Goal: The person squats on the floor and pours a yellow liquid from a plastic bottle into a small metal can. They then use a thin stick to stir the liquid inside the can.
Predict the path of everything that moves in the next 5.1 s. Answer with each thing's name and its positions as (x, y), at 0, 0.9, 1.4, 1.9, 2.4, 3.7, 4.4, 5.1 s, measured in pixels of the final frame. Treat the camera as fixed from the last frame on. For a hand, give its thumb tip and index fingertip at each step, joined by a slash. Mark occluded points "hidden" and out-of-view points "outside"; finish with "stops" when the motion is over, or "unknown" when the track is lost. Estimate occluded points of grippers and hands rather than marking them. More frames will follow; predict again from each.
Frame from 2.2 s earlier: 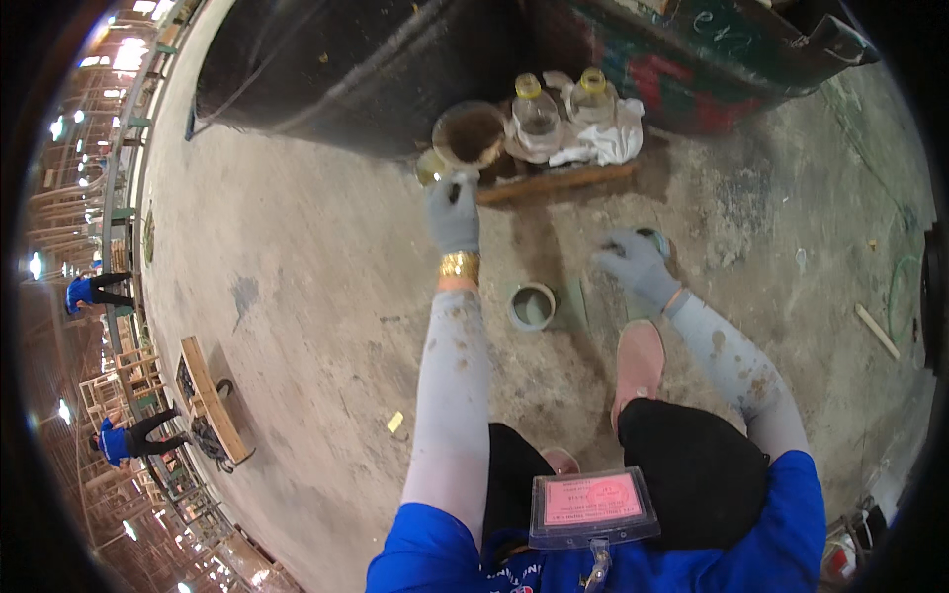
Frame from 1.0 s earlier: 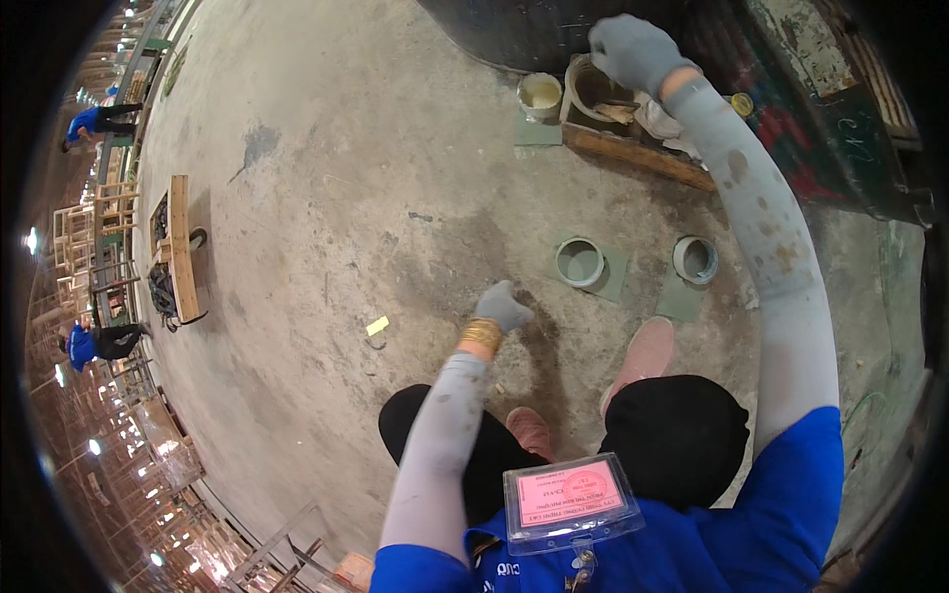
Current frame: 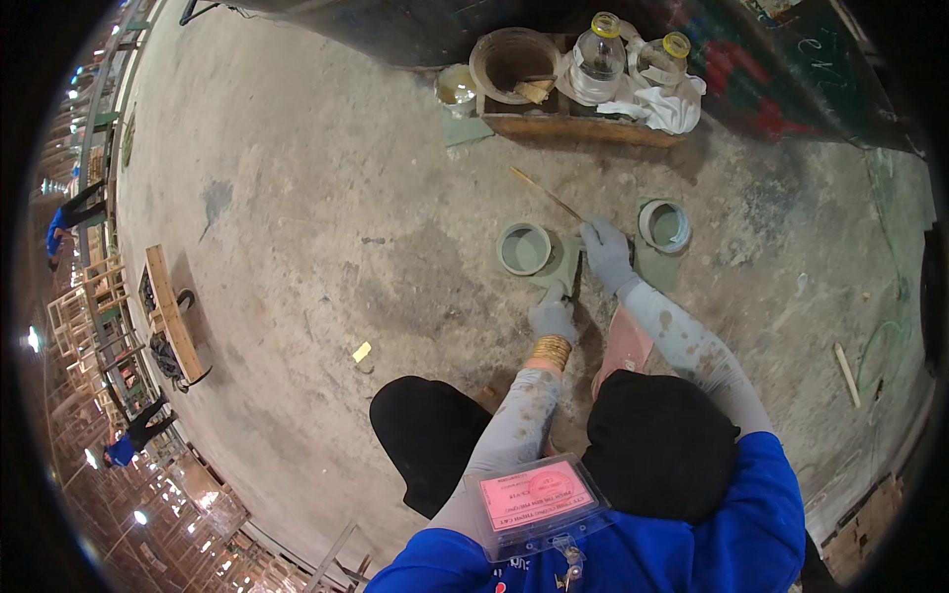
plastic bottle of yellow liquid with rag tied on: (661, 61) (661, 61) (661, 61) (661, 61) (661, 61) (661, 61) (674, 34) (625, 184)
thin wooden stick: (549, 196) (791, 265) (772, 180) (710, 179) (641, 182) (789, 210) (858, 211) (772, 299)
small grey metal can: (525, 249) (548, 181) (462, 79) stops
green square sheet: (556, 267) hidden hidden (497, 220) (507, 212) (466, 123) stops
crumpled white rag: (661, 105) (661, 105) (677, 114) (630, 81) (669, 111) stops
left hand: (558, 283)/(561, 283) (591, 192)/(572, 168) (683, 130)/(678, 127) (624, 69)/(618, 68) (481, 215)/(475, 219) (604, 129)/(586, 115) (689, 47)/(653, 15) (654, 217)/(622, 140)
right hand: (582, 225)/(579, 217) (714, 298)/(707, 298) (685, 183)/(686, 187) (660, 259)/(661, 255) (595, 246)/(595, 231) (685, 260)/(684, 263) (738, 230)/(729, 231) (715, 257)/(716, 256)

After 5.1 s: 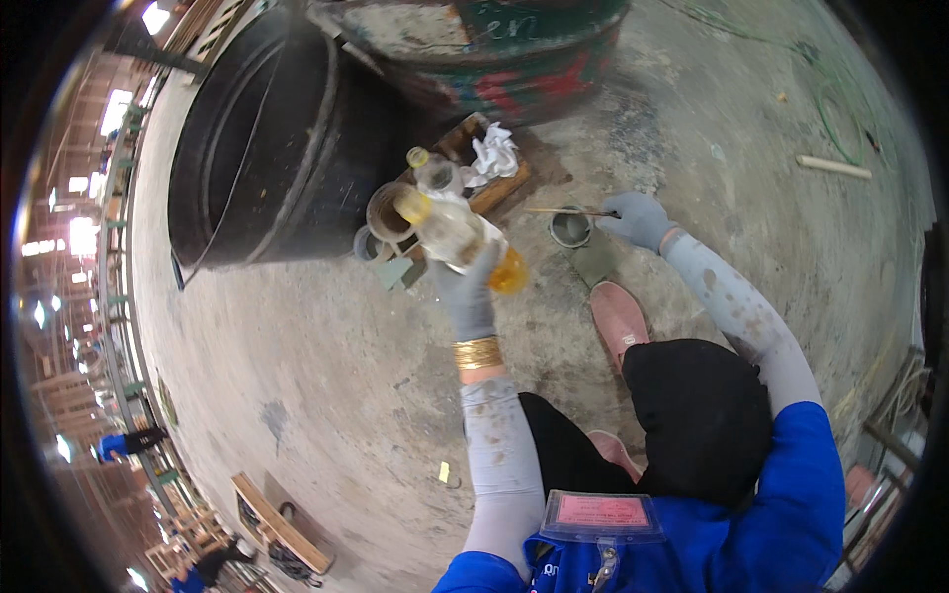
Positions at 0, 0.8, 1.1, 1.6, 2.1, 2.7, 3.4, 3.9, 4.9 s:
plastic bottle of yellow liquid with rag tied on: (458, 240) (493, 280) (493, 280) (493, 280) (493, 280) (493, 280) (493, 280) (446, 314) (561, 245)
thin wooden stick: (569, 212) (525, 179) (525, 179) (525, 179) (525, 179) (525, 179) (525, 179) (612, 190) (667, 224)
left hand: (493, 240)/(448, 215) (613, 287)/(590, 271) (626, 281)/(605, 262) (626, 284)/(606, 260) (617, 291)/(600, 267) unknown
right hand: (604, 215)/(610, 213) (581, 227)/(583, 225) (574, 209)/(578, 207) (577, 206)/(572, 198) (568, 208)/(573, 205) (555, 216)/(550, 211) (652, 203)/(661, 190) (678, 228)/(684, 224) (654, 253)/(647, 244)

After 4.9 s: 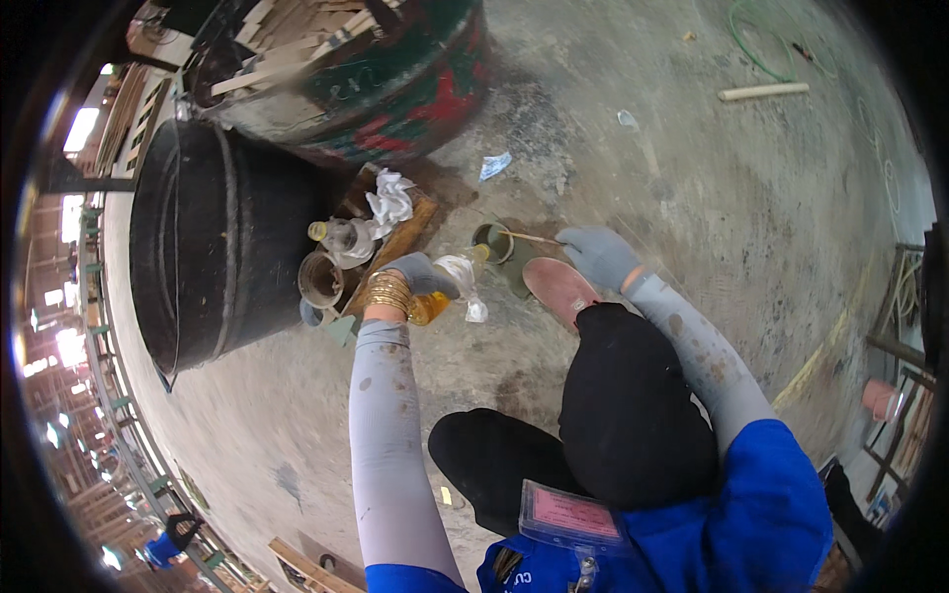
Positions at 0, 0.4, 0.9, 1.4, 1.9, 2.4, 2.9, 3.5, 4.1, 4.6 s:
plastic bottle of yellow liquid with rag tied on: (443, 283) (447, 263) (453, 257) (449, 253) (449, 247) (454, 245) (452, 245) (451, 245) (455, 244) (458, 240)
left hand: (456, 299)/(434, 287) (448, 282)/(430, 273) (454, 278)/(435, 267) (454, 263)/(422, 255) (457, 259)/(423, 254) (460, 257)/(425, 252) (457, 256)/(422, 251) (449, 255)/(420, 249) (452, 253)/(421, 246) (459, 252)/(427, 249)
right hand: (569, 248)/(561, 239) (550, 244)/(543, 240) (561, 251)/(555, 249) (557, 253)/(552, 253) stops

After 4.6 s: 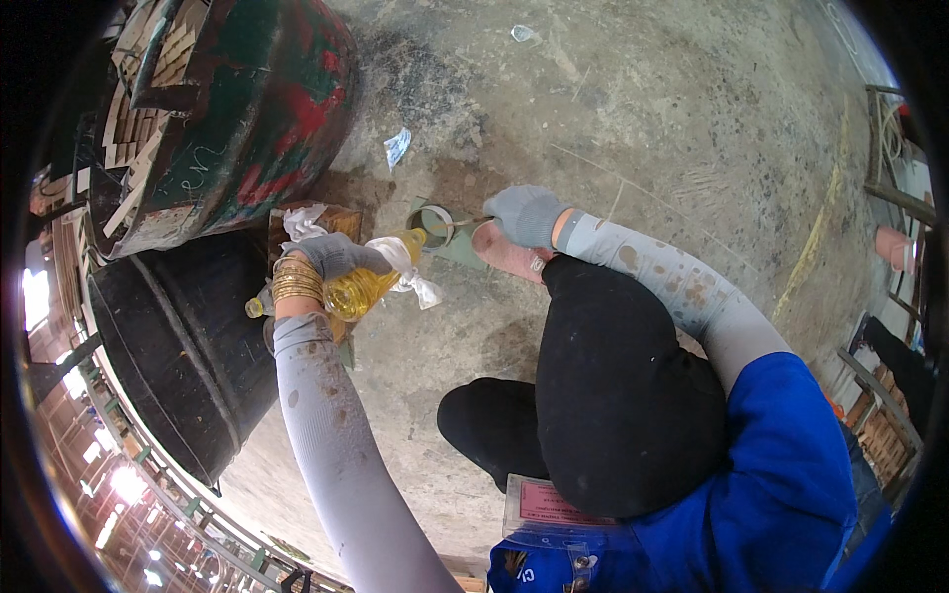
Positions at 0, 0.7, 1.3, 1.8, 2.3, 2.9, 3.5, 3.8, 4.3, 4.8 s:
plastic bottle of yellow liquid with rag tied on: (372, 274) (373, 274) (376, 272) (376, 272) (387, 280) (388, 288) (387, 285) (387, 280) (390, 284) (396, 288)
left hand: (391, 269)/(363, 273) (388, 270)/(365, 274) (391, 270)/(362, 271) (388, 269)/(364, 273) (390, 292)/(370, 284) (386, 313)/(379, 288) (391, 304)/(373, 287) (390, 299)/(370, 283) (387, 308)/(372, 285) (396, 315)/(385, 291)

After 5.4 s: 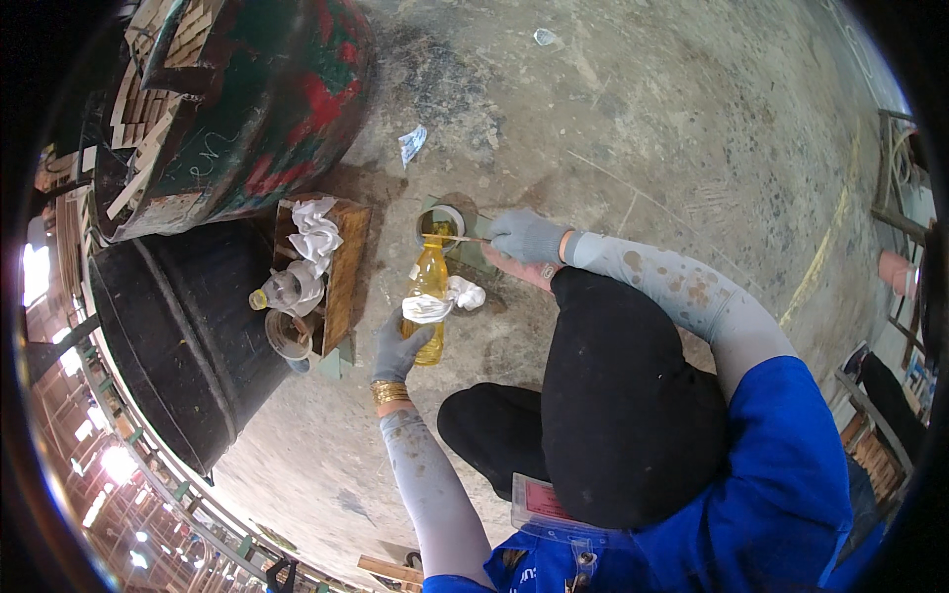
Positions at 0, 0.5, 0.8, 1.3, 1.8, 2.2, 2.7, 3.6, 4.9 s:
plastic bottle of yellow liquid with rag tied on: (427, 301) (426, 302) (416, 297) (272, 317) (261, 239) (274, 237) stops
clear plastic bottle with yellow cap: (291, 289) (291, 289) (291, 289) (291, 289) (291, 289) (292, 293) (269, 320) (425, 317) (419, 314)
thin wooden stick: (457, 237) (456, 238) (468, 228) (465, 234) (474, 232) (473, 235) (479, 228) (472, 223) (468, 226)
left hand: (433, 329)/(420, 303) (432, 328)/(419, 302) (429, 329)/(410, 302) (309, 277)/(278, 288) (296, 219)/(284, 243) (311, 267)/(301, 299) (276, 300)/(252, 320) (438, 312)/(434, 308) (428, 303)/(427, 309)
right hand: (494, 246)/(493, 245) (495, 244)/(492, 244) (498, 243)/(496, 240) (504, 234)/(503, 231) (514, 227)/(510, 223) stops

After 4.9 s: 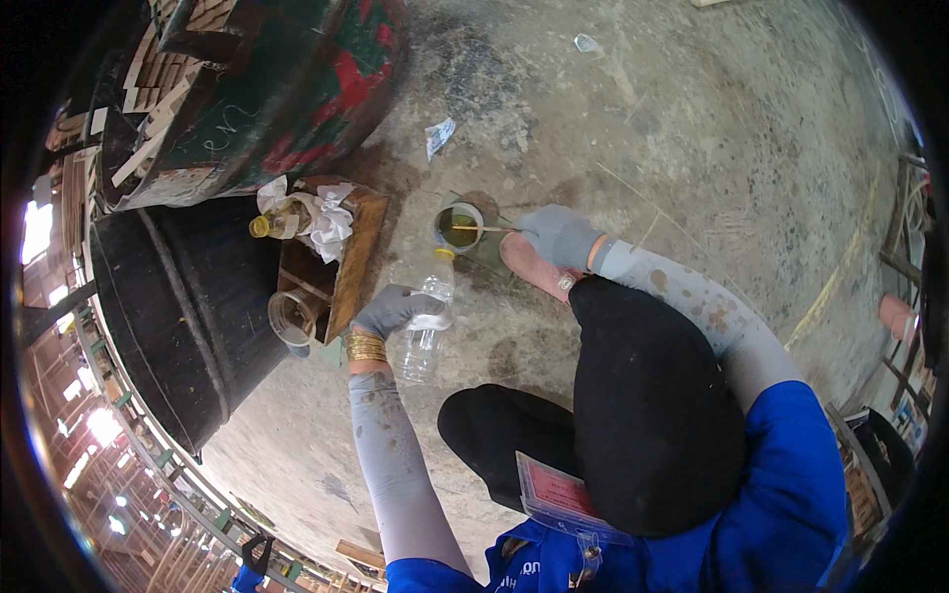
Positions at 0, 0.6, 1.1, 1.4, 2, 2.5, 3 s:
clear plastic bottle with yellow cap: (429, 314) (425, 312) (423, 312) (424, 311) (434, 305) (383, 312) (280, 287)
left hand: (438, 303)/(436, 307) (436, 302)/(433, 305) (434, 303)/(430, 305) (433, 304)/(430, 304) (442, 306)/(439, 292) (410, 324)/(381, 299) (296, 272)/(262, 292)
right hand: (529, 235)/(527, 235) (525, 235)/(519, 234) (523, 236)/(513, 231) (522, 235)/(511, 230) (515, 242)/(503, 234) (518, 237)/(516, 234) (534, 229)/(533, 225)

